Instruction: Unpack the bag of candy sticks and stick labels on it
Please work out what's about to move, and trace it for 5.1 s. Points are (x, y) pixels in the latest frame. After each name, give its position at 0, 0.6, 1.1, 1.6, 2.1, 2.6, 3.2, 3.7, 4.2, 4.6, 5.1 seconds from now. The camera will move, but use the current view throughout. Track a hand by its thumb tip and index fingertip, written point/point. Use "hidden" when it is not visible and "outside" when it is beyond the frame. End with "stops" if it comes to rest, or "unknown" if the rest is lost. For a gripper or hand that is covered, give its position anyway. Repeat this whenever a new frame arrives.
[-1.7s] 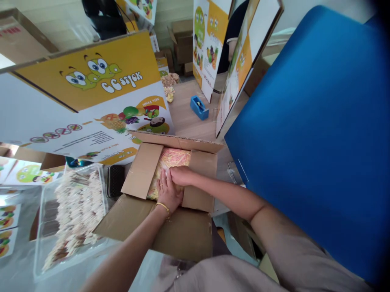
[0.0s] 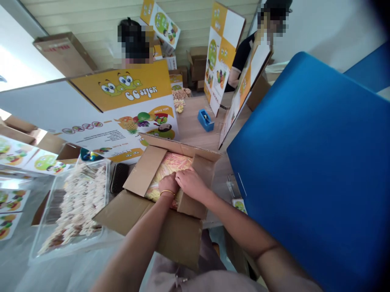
brown cardboard box: (169, 187) (178, 189) (175, 190) (183, 186) (174, 190) (174, 190) (174, 190) (174, 190) (177, 192) (169, 208) (160, 229)
clear bag of colourful candy sticks: (171, 174) (180, 182) (179, 182) (178, 184) (177, 184) (179, 183) (179, 181) (181, 182) (183, 187) (177, 198) (167, 224)
left hand: (175, 178)/(175, 180) (179, 175)/(177, 178) (178, 174)/(176, 179) (175, 177)/(177, 181) (175, 177)/(177, 181) (176, 175)/(176, 177) (176, 177)/(172, 170) (175, 174)/(175, 178) (173, 174)/(175, 179) (167, 187)/(169, 191) (153, 226)/(155, 231)
right hand: (175, 178)/(177, 179) (233, 190)/(240, 174) (210, 173)/(209, 177) (208, 167)/(213, 165) (181, 173)/(183, 176) (175, 170)/(178, 173) (177, 177)/(172, 179) (209, 158)/(208, 152) (192, 158)/(198, 156) (188, 180)/(190, 176) (171, 192)/(192, 185)

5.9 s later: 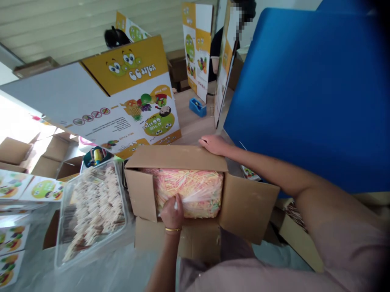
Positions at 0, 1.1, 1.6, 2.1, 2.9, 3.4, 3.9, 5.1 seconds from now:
brown cardboard box: (183, 193) hidden (182, 176) (182, 173) (188, 180) (186, 177) (186, 174) (175, 161)
clear bag of colourful candy sticks: (188, 192) (186, 186) (186, 178) (187, 172) (190, 180) (189, 181) (189, 177) (184, 163)
left hand: (176, 196)/(177, 200) (177, 197)/(177, 203) (180, 197)/(180, 205) (188, 193)/(190, 198) (189, 194)/(191, 204) (190, 201)/(191, 212) (190, 194)/(190, 207) (184, 180)/(173, 170)

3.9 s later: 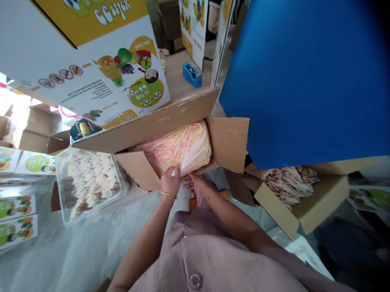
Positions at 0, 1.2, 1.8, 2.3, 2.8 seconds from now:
brown cardboard box: (174, 146) (158, 128) stops
clear bag of colourful candy sticks: (177, 149) (172, 135) (179, 144) (173, 135) (174, 138)
left hand: (178, 165)/(178, 176) (173, 152)/(162, 143) (177, 163)/(172, 159) (170, 148)/(169, 152) (173, 164)/(169, 154)
right hand: (185, 171)/(184, 179) (165, 144)/(168, 149) (170, 158)/(172, 162) (170, 160)/(166, 144) (173, 158)/(167, 154)

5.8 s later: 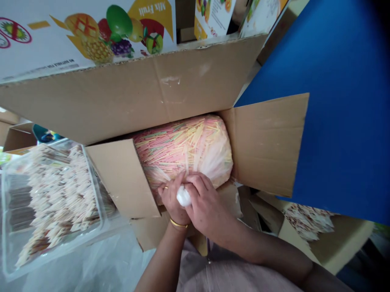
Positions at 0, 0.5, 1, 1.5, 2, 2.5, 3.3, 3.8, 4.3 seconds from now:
brown cardboard box: (174, 146) (174, 146) (174, 146) (169, 151) (167, 150) (168, 143) (168, 147) (171, 149) (170, 159)
left hand: (183, 183)/(184, 172) (185, 185)/(191, 181) (191, 183)/(192, 183) (190, 183)/(190, 189) (188, 176)/(186, 186) (185, 169)/(185, 180) (186, 167)/(182, 164) (188, 173)/(183, 167) (195, 178)/(192, 185)
right hand: (186, 197)/(180, 188) (192, 204)/(183, 196) (227, 156)/(220, 144) (231, 137)/(239, 131) (228, 139)/(231, 141) (224, 133)/(229, 134) (227, 137)/(230, 137) (229, 143)/(228, 142) (231, 148)/(231, 146)

